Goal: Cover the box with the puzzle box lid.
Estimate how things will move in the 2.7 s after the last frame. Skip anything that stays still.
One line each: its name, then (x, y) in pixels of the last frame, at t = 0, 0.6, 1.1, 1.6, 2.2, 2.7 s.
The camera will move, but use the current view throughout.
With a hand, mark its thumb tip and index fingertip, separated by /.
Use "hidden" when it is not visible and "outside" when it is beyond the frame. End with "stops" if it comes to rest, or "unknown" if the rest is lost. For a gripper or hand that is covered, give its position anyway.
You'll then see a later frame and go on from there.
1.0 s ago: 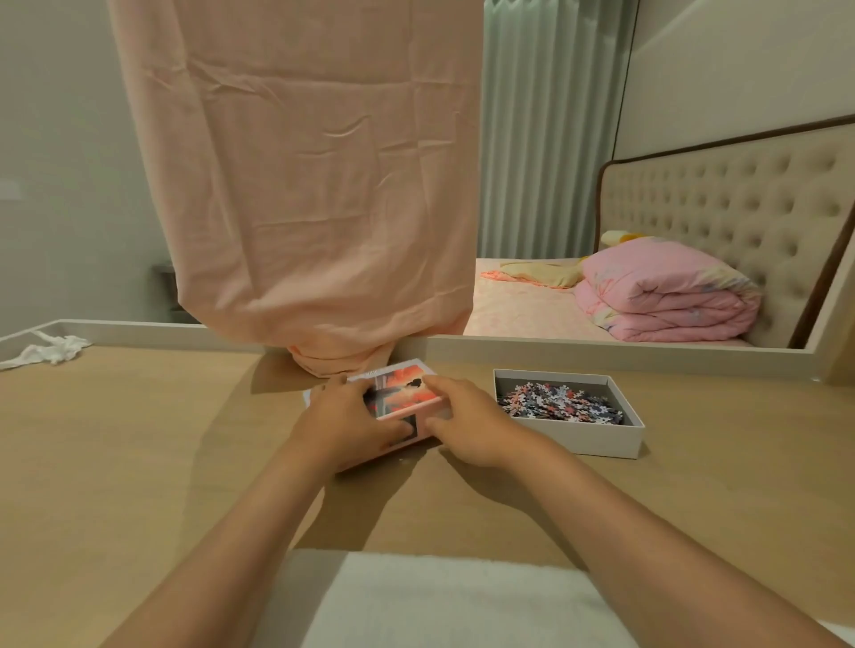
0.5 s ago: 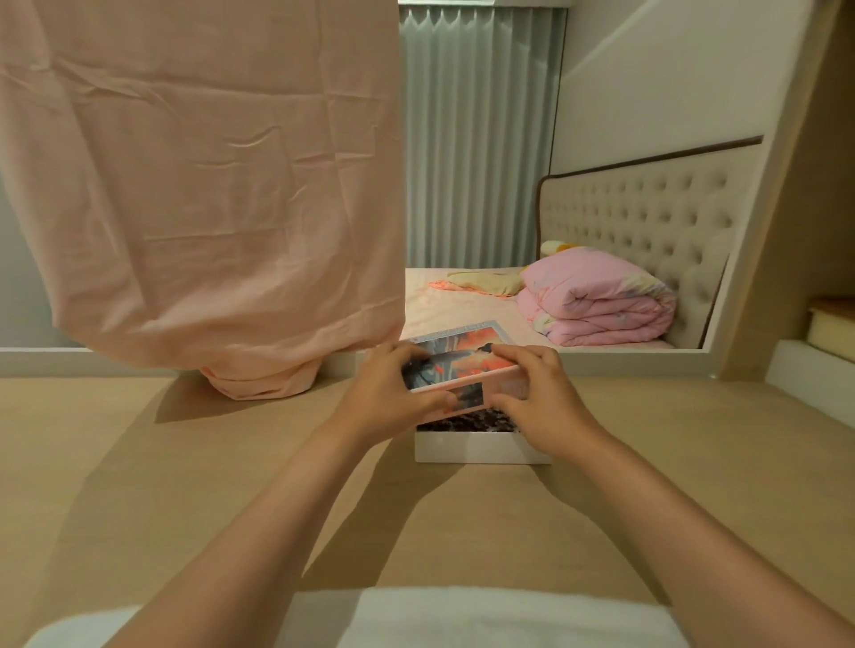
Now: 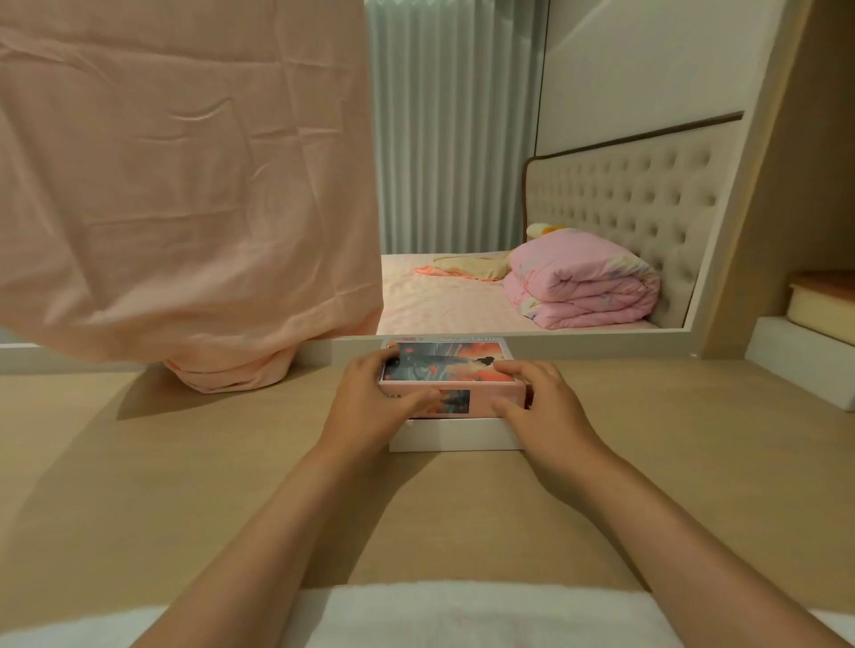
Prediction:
pink illustrated puzzle box lid: (450, 375) (464, 382) (466, 393) (467, 407) (464, 406) (451, 365)
white box of puzzle pieces: (454, 420) (454, 420) (454, 420) (454, 420) (464, 420) (451, 375)
left hand: (438, 391)/(403, 345) (450, 421)/(425, 363) (440, 354)/(429, 338) (458, 386)/(444, 368) (439, 421)/(420, 365) (431, 370)/(427, 343)
right hand: (497, 400)/(495, 361) (513, 404)/(510, 379) (500, 357)/(501, 340) (483, 390)/(492, 359) (493, 427)/(498, 369) (478, 381)/(488, 345)

